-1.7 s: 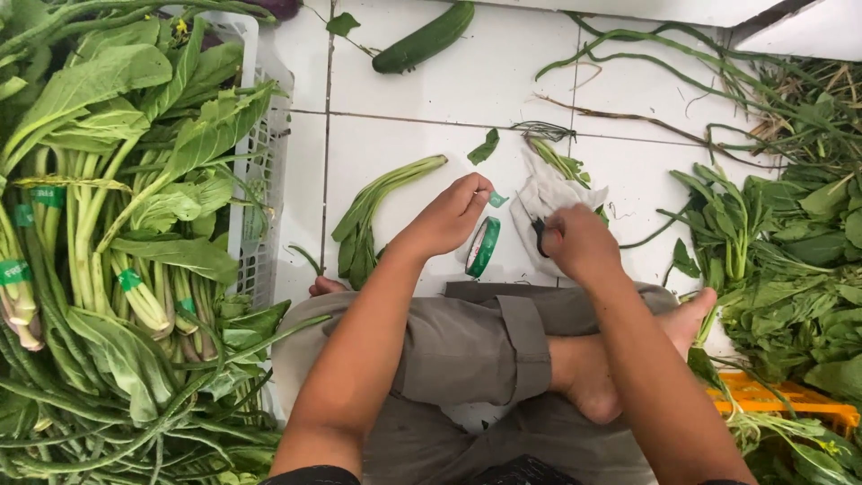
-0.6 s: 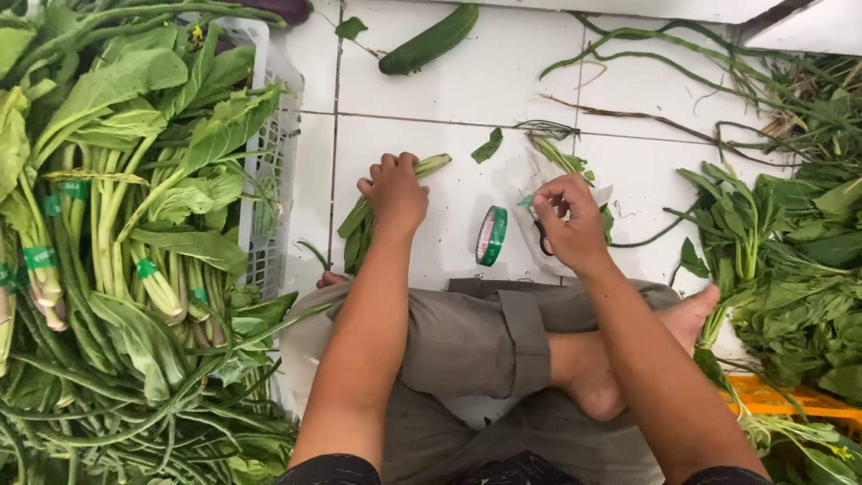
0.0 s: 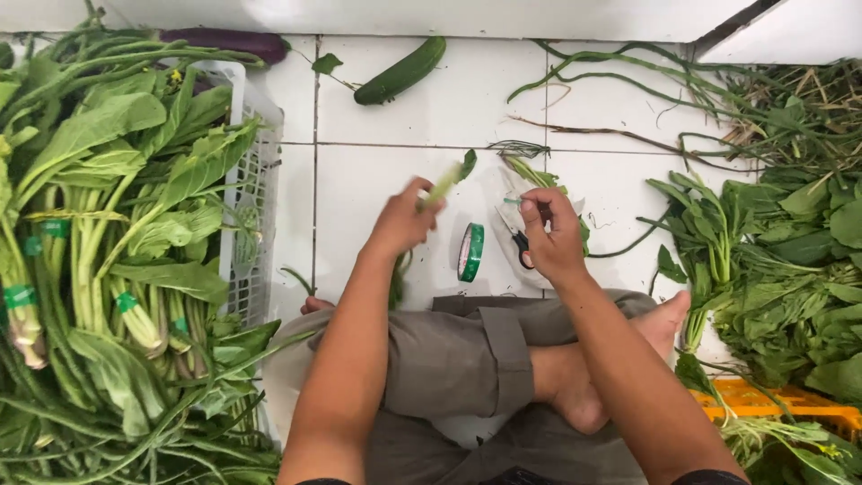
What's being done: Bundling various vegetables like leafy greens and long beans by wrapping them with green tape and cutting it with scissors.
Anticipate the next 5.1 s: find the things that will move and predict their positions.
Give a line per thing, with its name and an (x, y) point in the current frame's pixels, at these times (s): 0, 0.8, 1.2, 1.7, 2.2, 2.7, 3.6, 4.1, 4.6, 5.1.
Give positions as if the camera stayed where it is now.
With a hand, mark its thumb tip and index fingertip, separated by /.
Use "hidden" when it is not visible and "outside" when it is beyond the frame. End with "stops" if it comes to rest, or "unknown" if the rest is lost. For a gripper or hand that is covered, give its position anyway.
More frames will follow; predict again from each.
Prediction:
large bunch of leafy greens: (415, 220) (423, 234) (420, 235) (430, 212) (447, 206) (451, 210) (458, 227) (452, 231) (454, 222) (441, 240)
strip of green tape: (513, 201) (470, 205) (464, 207) (461, 195) (475, 204) (479, 201) (480, 204) (480, 210) (485, 202) (459, 230)
left hand: (439, 202)/(432, 195) (462, 209)/(471, 228) (464, 201)/(465, 230) (462, 195)/(462, 207) (473, 200)/(475, 205) (477, 200)/(475, 213) (475, 208)/(472, 231) (479, 216)/(463, 236) (480, 213)/(481, 210) (471, 227)/(472, 226)
right hand: (527, 200)/(520, 200) (491, 207)/(479, 204) (486, 211)/(475, 209) (485, 221)/(487, 208) (490, 216)/(497, 223) (488, 214)/(494, 222) (489, 217)/(493, 224) (488, 220)/(502, 181) (495, 218)/(502, 180) (499, 223)/(499, 178)

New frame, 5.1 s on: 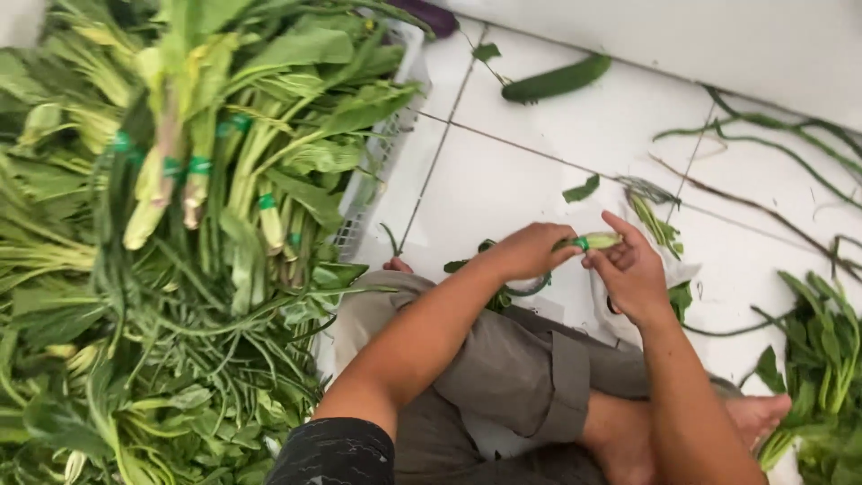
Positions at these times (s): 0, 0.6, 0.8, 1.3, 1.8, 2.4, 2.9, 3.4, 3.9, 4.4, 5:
large bunch of leafy greens: (545, 251) (546, 200) (528, 199) outside (238, 62) (199, 39) stops
small bunch of leafy greens: (661, 232) (661, 232) (661, 232) (661, 232) (661, 232) (661, 232) (661, 232) (661, 232) (649, 235) (647, 244) (702, 218)
roll of green tape: (528, 276) (528, 276) (528, 276) (528, 276) (528, 276) (511, 251) (519, 260) stops
crumpled white cloth: (660, 269) (660, 269) (660, 269) (660, 269) (660, 269) (660, 269) (660, 269) (652, 257) (611, 241) stops
strip of green tape: (580, 244) (575, 246) (553, 246) hidden hidden (173, 96) stops
left hand: (572, 251)/(569, 251) (536, 213)/(554, 220) (529, 207)/(539, 204) outside (220, 104)/(212, 103) (471, 204)/(469, 184) (603, 332)/(590, 345) (622, 318)/(618, 323) (586, 267)/(592, 265) (609, 254)/(621, 239) (555, 234)/(553, 226)
right hand: (595, 258)/(610, 216) (564, 259)/(576, 250) (540, 270)/(555, 252) (572, 266)/(585, 244) (548, 267)/(553, 248) (530, 268)/(529, 254) (535, 261)/(536, 254) (584, 235)/(591, 227) (632, 245)/(641, 241) (625, 248)/(633, 249) (678, 231)/(681, 231)

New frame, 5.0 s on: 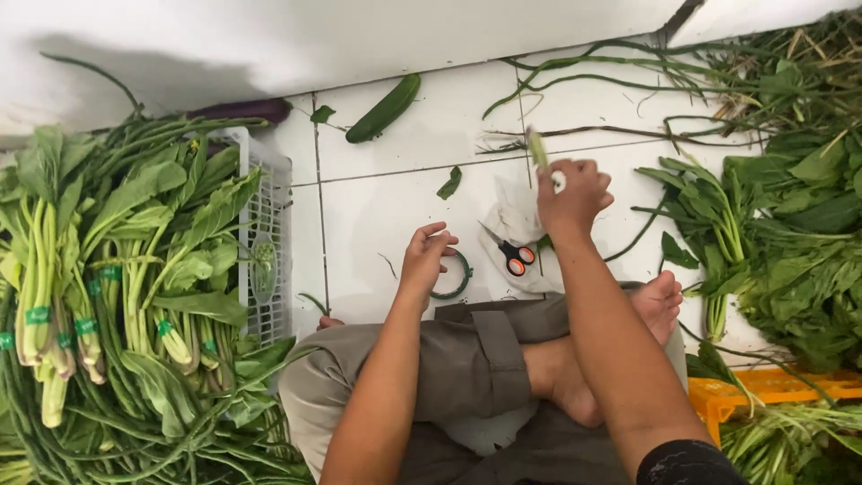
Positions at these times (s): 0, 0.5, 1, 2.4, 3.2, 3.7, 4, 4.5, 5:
small bunch of leafy greens: (544, 164) (517, 181) (342, 226) (422, 280) stops
roll of green tape: (448, 273) (448, 273) (448, 273) (469, 273) (463, 277) stops
left hand: (446, 237)/(445, 229) (470, 246)/(494, 258) (357, 212)/(371, 206) (449, 276)/(446, 257) (461, 295)/(456, 279) stops
right hand: (545, 179)/(548, 177) (518, 189)/(536, 200) (454, 257)/(468, 248) (492, 287)/(497, 268) (466, 288)/(487, 268) (480, 282)/(485, 281) (481, 281)/(486, 285) (475, 281)/(485, 272) (483, 277)/(487, 282)

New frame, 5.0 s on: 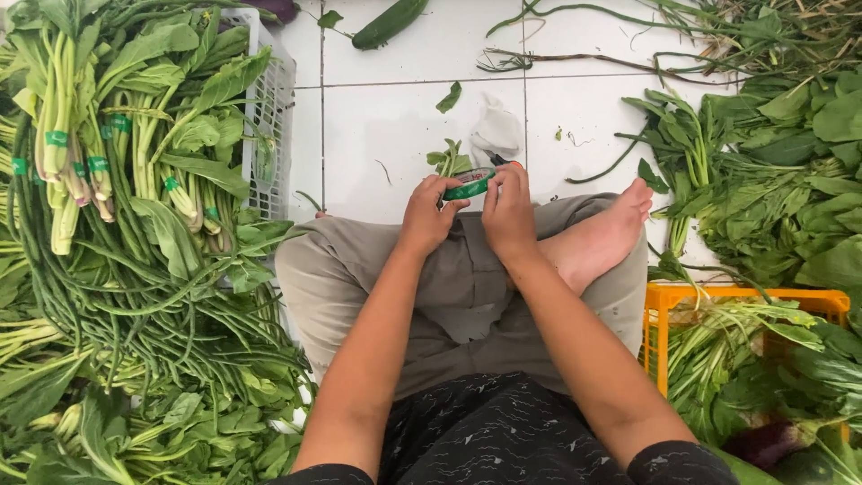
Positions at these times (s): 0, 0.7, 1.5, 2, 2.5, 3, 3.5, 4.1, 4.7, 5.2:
roll of green tape: (469, 185) (464, 188) (453, 184) (475, 191) (466, 191) (455, 210) (450, 208) (437, 215) (435, 214) (446, 215)
black and orange scissors: (498, 160) (498, 160) (498, 160) (498, 160) (500, 164) (502, 168) (503, 172) (528, 185) (505, 201) (494, 210)
left hand: (467, 200)/(461, 188) (468, 200)/(461, 191) (442, 193)/(443, 171) (491, 208)/(481, 183) (484, 200)/(486, 178) (474, 190)/(476, 185) (461, 187)/(461, 188) (450, 183)/(449, 184) (453, 179)/(451, 183) (458, 177)/(459, 181)
right hand: (492, 178)/(494, 184) (496, 180)/(496, 184) (523, 170)/(520, 172) (499, 178)/(501, 185) (487, 181)/(497, 185) (487, 175)/(493, 176) (510, 185)/(510, 166) (538, 201)/(540, 180) (519, 221)/(519, 186) (510, 226)/(502, 200)

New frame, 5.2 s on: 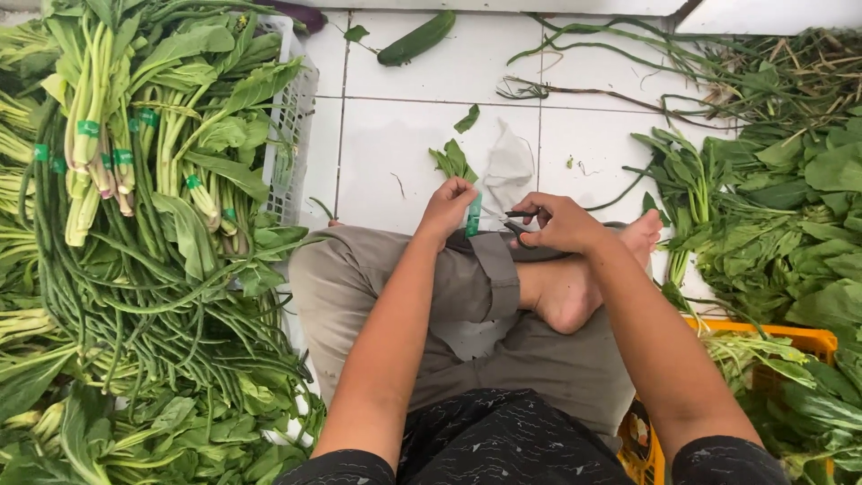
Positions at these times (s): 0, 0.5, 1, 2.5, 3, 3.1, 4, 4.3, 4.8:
small bunch of leafy greens: (454, 164) (454, 164) (454, 164) (454, 164) (454, 164) (459, 179) (427, 170) (446, 188) (449, 186)
black and orange scissors: (515, 220) (514, 224) (510, 225) (543, 212) stops
strip of green tape: hidden hidden (477, 193) (501, 203) (536, 170) (532, 176) (503, 186) (493, 196) (488, 194)
left hand: (474, 191)/(473, 195) (473, 190)/(476, 193) (470, 183)/(474, 187) (500, 206)/(493, 218) (459, 195)/(439, 188) (458, 211)/(442, 210) (440, 168)/(449, 176) (474, 188)/(466, 188) (480, 200)/(475, 186)
right hand: (524, 240)/(516, 215) (523, 240)/(514, 219) (526, 235)/(518, 220) (514, 207)/(511, 203) (540, 173)/(540, 171) (534, 179)/(534, 177) (509, 195)/(502, 196) (505, 199)/(498, 195) (499, 202)/(495, 197)

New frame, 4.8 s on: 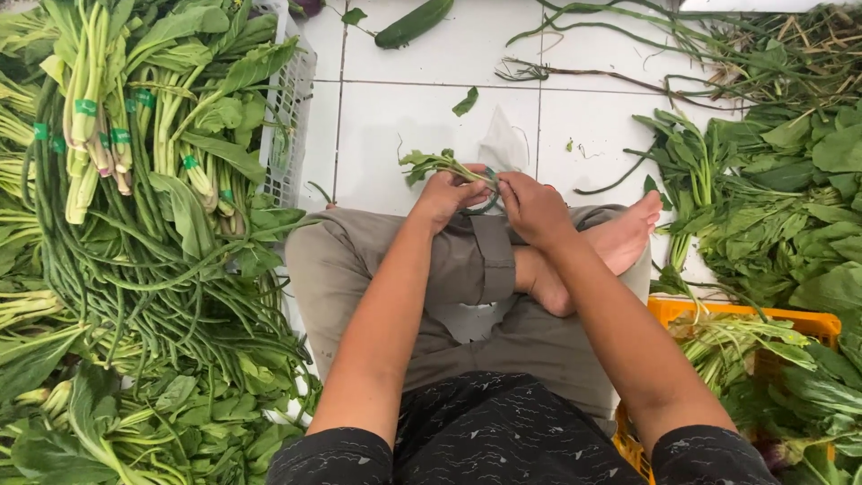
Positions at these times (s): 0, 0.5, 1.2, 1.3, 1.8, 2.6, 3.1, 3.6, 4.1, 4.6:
strip of green tape: (492, 178) (493, 186) (494, 189) (494, 189) (500, 183) (499, 186) (493, 192) (489, 199) (487, 197) (499, 192)
left hand: (484, 184)/(479, 170) (487, 184)/(482, 174) (493, 178)/(486, 177) (492, 176)/(486, 177) (490, 172)/(485, 177) (496, 173)/(478, 187) (497, 175)/(479, 189) (494, 180)/(472, 194) (492, 174)/(469, 188) (490, 190)/(475, 174)
right hand: (503, 186)/(499, 181) (499, 193)/(495, 184) (503, 189)/(494, 183) (502, 193)/(495, 186) (507, 190)/(503, 192) (505, 194)/(507, 190) (503, 198)/(505, 193) (496, 205)/(498, 201) (493, 207)/(491, 197) (499, 194)/(500, 187)

